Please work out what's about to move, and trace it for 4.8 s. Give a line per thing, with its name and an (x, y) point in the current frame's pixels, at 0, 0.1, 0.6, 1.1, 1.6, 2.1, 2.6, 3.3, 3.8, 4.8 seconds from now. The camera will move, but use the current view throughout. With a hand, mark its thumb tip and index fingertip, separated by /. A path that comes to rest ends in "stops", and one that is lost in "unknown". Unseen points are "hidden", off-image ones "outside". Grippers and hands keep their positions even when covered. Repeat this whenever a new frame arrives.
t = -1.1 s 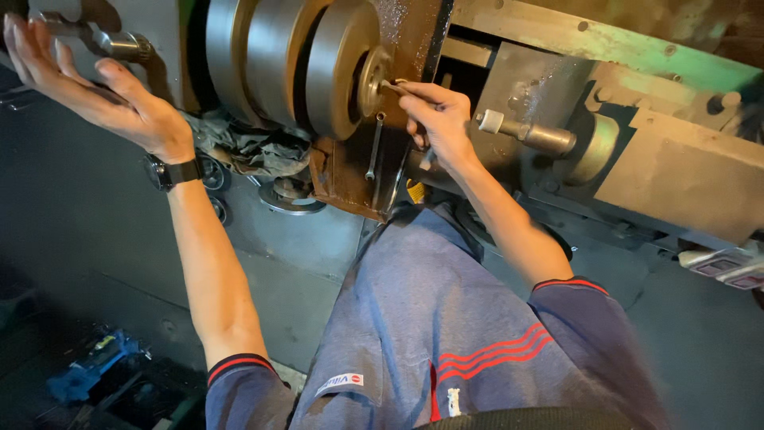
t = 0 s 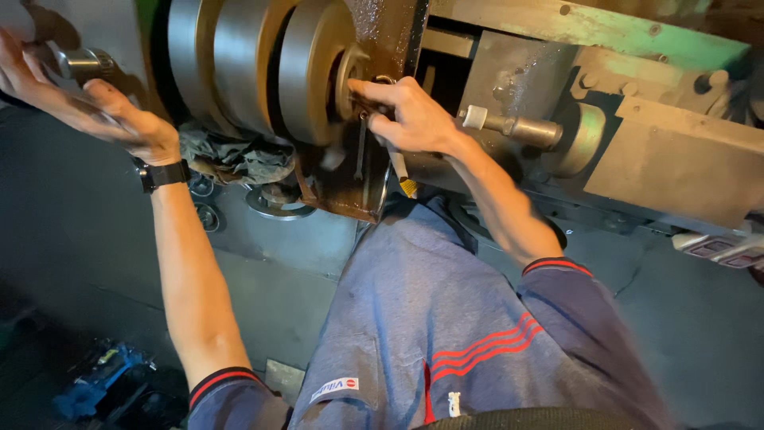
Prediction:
slim metal scraper tool: (384, 135) (384, 132) (386, 130) (388, 129) (387, 126) (389, 127) (386, 127) (389, 129) (390, 128) (611, 278)
left hand: (96, 93)/(8, 54) (91, 93)/(11, 50) (86, 84)/(11, 42) (86, 82)/(15, 38) (93, 70)/(15, 38) (87, 67)/(11, 34) (90, 72)/(17, 36) (91, 72)/(17, 36) (92, 67)/(16, 34) (141, 52)/(70, 32)
right hand: (374, 113)/(342, 89) (370, 117)/(337, 89) (365, 121)/(337, 89) (367, 120)/(339, 88) (370, 120)/(340, 90) (371, 119)/(344, 86) (367, 118)/(342, 105) (373, 120)/(344, 93) (372, 120)/(342, 92) (600, 266)/(603, 263)

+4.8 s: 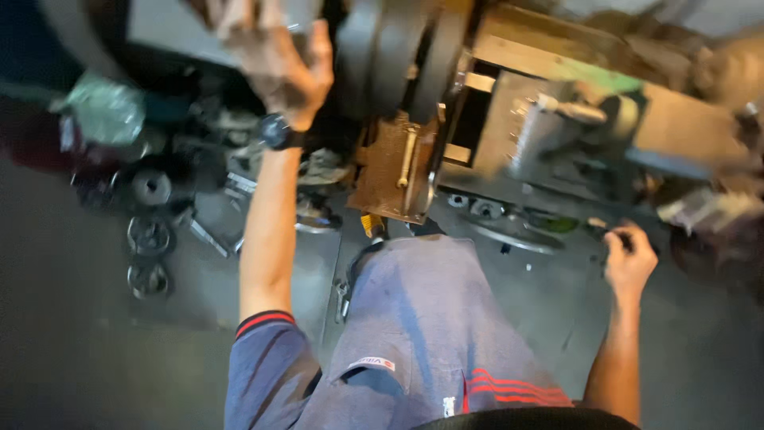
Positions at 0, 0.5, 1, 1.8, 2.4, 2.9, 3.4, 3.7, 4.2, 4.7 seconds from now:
silver combination wrench: (408, 156) (408, 156) (408, 156) (408, 156) (408, 156) (403, 164) (428, 184) (432, 184) (440, 125) (436, 113)
slim metal scraper tool: (621, 239) (481, 17) (439, 46) hidden hidden hidden hidden hidden hidden hidden
left hand: (311, 22)/outside (112, 373)/(132, 374) unknown
right hand: (610, 232)/(611, 229) (483, 24)/(485, 23) (419, 22)/outside (556, 191)/(546, 193) (406, 173)/(414, 178) (400, 173)/(403, 183) (418, 185)/(419, 192) (427, 190)/(426, 168) (433, 140)/(439, 104) (429, 131)/(442, 99)

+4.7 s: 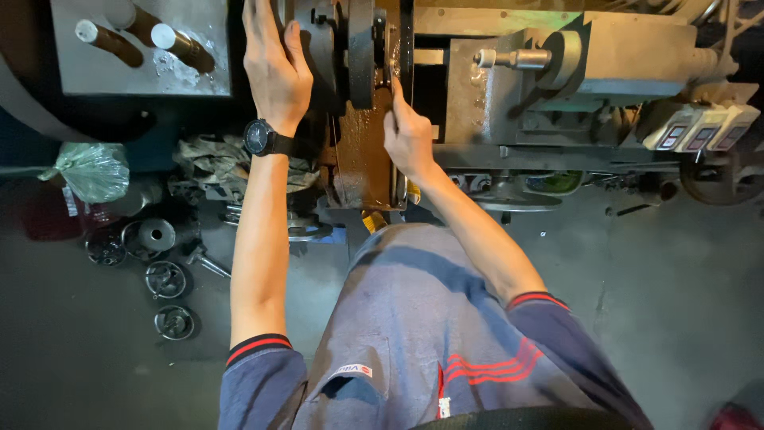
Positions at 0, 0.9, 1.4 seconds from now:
left hand: (291, 24)/outside (390, 25)/(378, 14) (389, 24)/(380, 14)

